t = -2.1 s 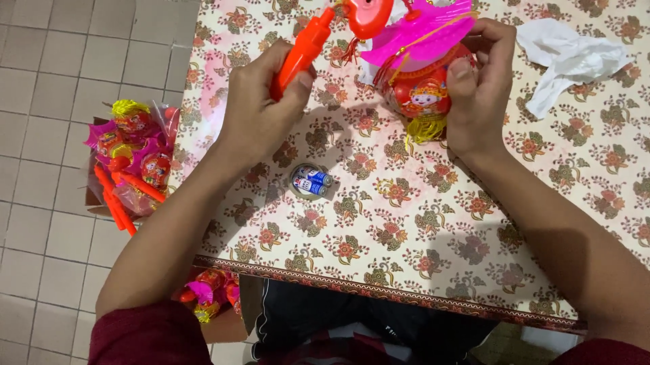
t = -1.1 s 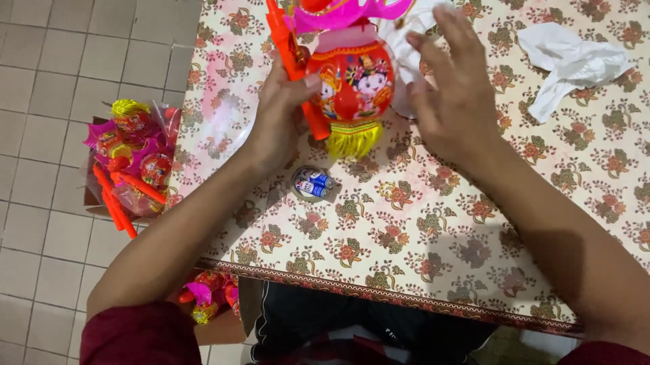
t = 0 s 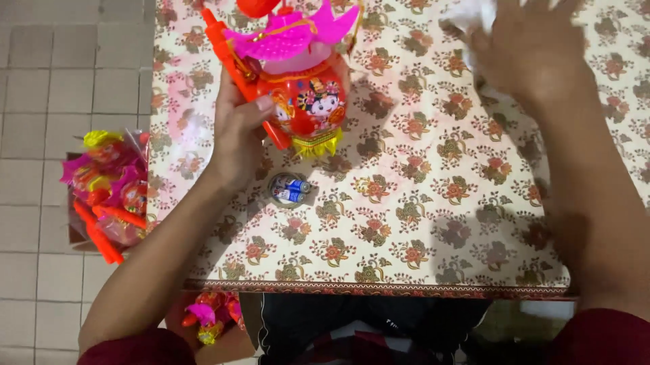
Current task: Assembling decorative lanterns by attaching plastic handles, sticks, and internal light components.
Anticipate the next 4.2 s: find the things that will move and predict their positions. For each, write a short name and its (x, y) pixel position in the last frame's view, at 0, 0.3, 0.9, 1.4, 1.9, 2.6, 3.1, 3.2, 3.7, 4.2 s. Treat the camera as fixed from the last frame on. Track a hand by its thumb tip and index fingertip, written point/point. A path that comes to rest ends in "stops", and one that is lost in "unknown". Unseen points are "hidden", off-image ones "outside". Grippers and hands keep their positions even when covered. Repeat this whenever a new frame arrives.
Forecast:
red lantern with pink roof and orange handle: (303, 86) (321, 85) (330, 97) (339, 94) (338, 97) (326, 87) (316, 77) (308, 71) (339, 96) (337, 96)
crumpled white tissue: (443, 59) (427, 62) (371, 122) (391, 99) (400, 101) (376, 111) (404, 73) (397, 68) (389, 120) (375, 134)
left hand: (273, 103)/(264, 55) (301, 106)/(283, 64) (319, 130)/(304, 85) (331, 141)/(303, 83) (332, 151)/(301, 83) (319, 128)/(290, 94) (287, 108)/(276, 74) (281, 104)/(270, 67) (328, 138)/(301, 93) (329, 142)/(299, 87)
right hand: (460, 25)/outside (436, 48)/(427, 27) (374, 89)/(374, 84) (410, 102)/(392, 65) (405, 93)/(398, 84) (368, 141)/(364, 137) (401, 100)/(415, 56) (395, 100)/(410, 45) (416, 114)/(402, 100) (370, 143)/(389, 124)

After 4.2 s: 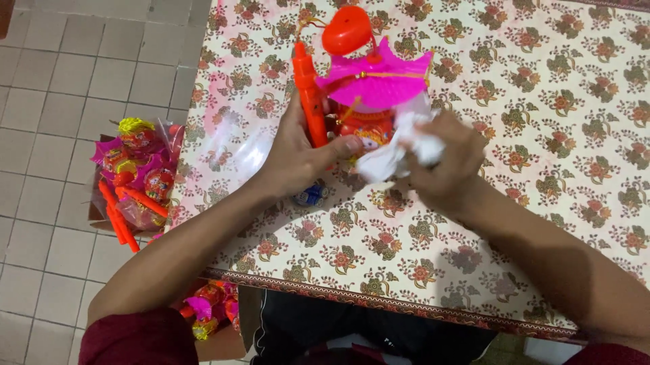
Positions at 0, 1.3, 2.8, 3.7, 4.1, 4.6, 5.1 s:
red lantern with pink roof and orange handle: (371, 106) (375, 128) (365, 130) (356, 116) (356, 129) (373, 131) (360, 119)
crumpled white tissue: (402, 146) (419, 177) (426, 160) (418, 145) (404, 167) (411, 174) (412, 144)
left hand: (358, 148)/(335, 95) (358, 177)/(340, 92) (336, 187)/(320, 101) (329, 152)/(327, 78) (336, 157)/(338, 71) (352, 171)/(342, 72) (344, 132)/(331, 69)
right hand: (394, 155)/(414, 140) (409, 161)/(426, 154) (419, 138)/(439, 114) (411, 147)/(425, 124) (406, 159)/(425, 141) (397, 165)/(416, 144) (401, 142)/(413, 126)

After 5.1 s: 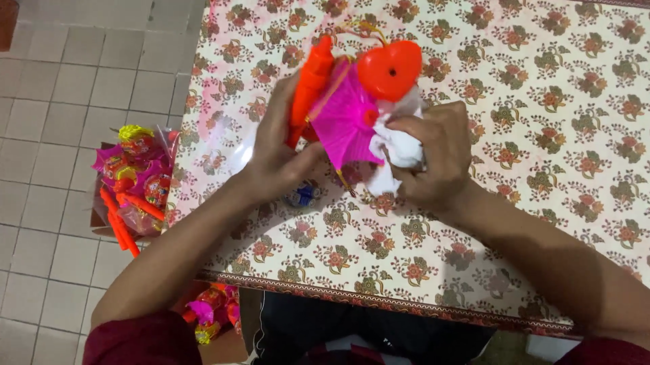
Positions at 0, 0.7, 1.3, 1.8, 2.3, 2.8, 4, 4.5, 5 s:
red lantern with pink roof and orange handle: (345, 120) (332, 98) (339, 103) (355, 109) (343, 115) (345, 125) (356, 158) (356, 161) (329, 99)
crumpled white tissue: (399, 144) (397, 135) (378, 163) (379, 157) (401, 151) (396, 157) (431, 114) (398, 173) (489, 55)
left hand: (330, 133)/(314, 72) (319, 121)/(290, 64) (327, 128)/(302, 76) (362, 144)/(326, 89) (335, 143)/(323, 82) (340, 143)/(329, 103) (351, 183)/(337, 172) (345, 166)/(331, 160) (303, 113)/(294, 62)
right hand: (389, 142)/(399, 126) (392, 156)/(404, 130) (372, 168)/(384, 149) (369, 155)/(381, 136) (410, 122)/(409, 110) (395, 112)/(413, 109) (401, 166)/(434, 109) (408, 159)/(383, 162) (482, 49)/(507, 17)

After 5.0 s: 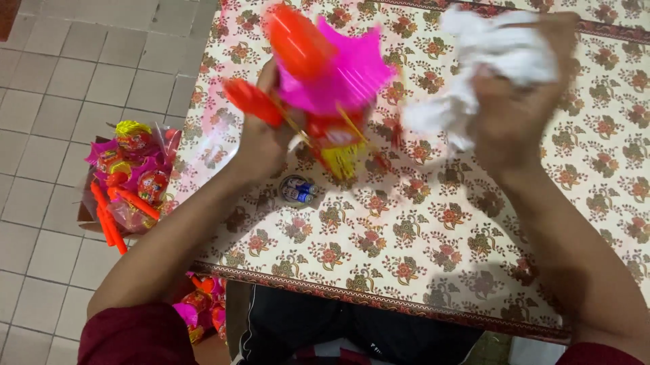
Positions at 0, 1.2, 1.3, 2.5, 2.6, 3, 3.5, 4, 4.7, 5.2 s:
red lantern with pink roof and orange handle: (333, 99) (331, 94) (320, 89) (343, 115) (338, 111) (324, 101) (334, 109) (310, 91) (305, 83) (347, 114)
crumpled white tissue: (479, 69) (421, 76) stops
left hand: (309, 110)/(303, 63) (278, 81)/(313, 80) (270, 73)/(305, 68) (291, 92)/(328, 89) (287, 93)/(318, 86) (270, 94)/(298, 78) (288, 126)/(297, 106) (265, 100)/(277, 73) (248, 91)/(264, 71) (294, 134)/(305, 120)
right hand: (473, 63)/(496, 36) (355, 170)/(370, 173) (356, 171)/(368, 174) (362, 172)/(380, 166) (364, 175)/(376, 170) (358, 174)/(367, 179) (356, 160)/(355, 174) (353, 164)/(353, 158) (347, 176)/(356, 193) (345, 170)/(354, 183)

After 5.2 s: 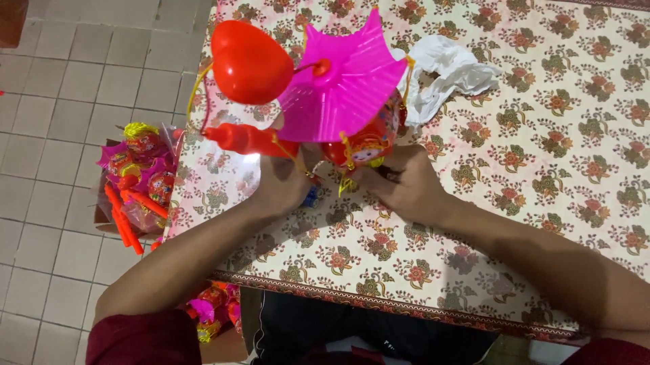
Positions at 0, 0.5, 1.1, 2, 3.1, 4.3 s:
red lantern with pink roof and orange handle: (350, 114) (318, 85) (340, 99) (347, 113) (304, 83) (340, 120)
left hand: (296, 136)/(307, 121) (268, 108)/(282, 83) (310, 135)/(316, 117) (269, 117)/(292, 109) (246, 99)/(262, 93) (245, 103)/(253, 93)
right hand: (350, 174)/(360, 186) (352, 178)/(366, 186) (353, 164)/(369, 181) (368, 154)/(363, 144) (373, 157)/(385, 167) (369, 172)/(356, 176)

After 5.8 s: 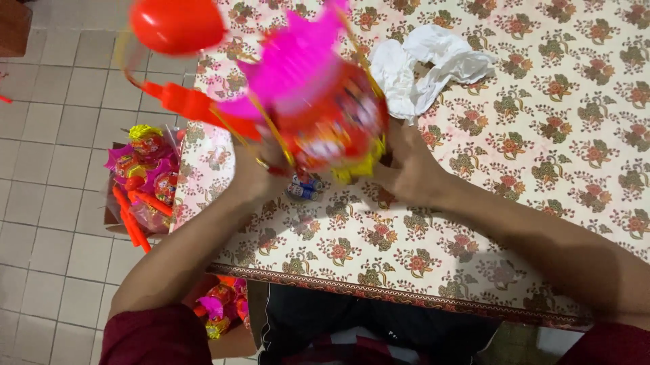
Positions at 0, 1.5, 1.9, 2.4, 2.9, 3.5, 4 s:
red lantern with pink roof and orange handle: (323, 109) (316, 90) (345, 112) (317, 93) (311, 83) (334, 90) (344, 91)
crumpled white tissue: (427, 65) (427, 65) (427, 65) (427, 65) (427, 65) (411, 71) (455, 54)
left hand: (261, 114)/(272, 95) (220, 103)/(242, 89) (285, 126)/(308, 116) (262, 103)/(266, 81) (255, 87)/(266, 64) (294, 97)/(305, 90) (336, 121)/(325, 68)
right hand: (338, 169)/(355, 173) (367, 158)/(384, 177) (371, 152)/(380, 158) (371, 157)/(390, 178) (372, 153)/(384, 176) (401, 86)/(409, 42) (457, 89)/(452, 72)

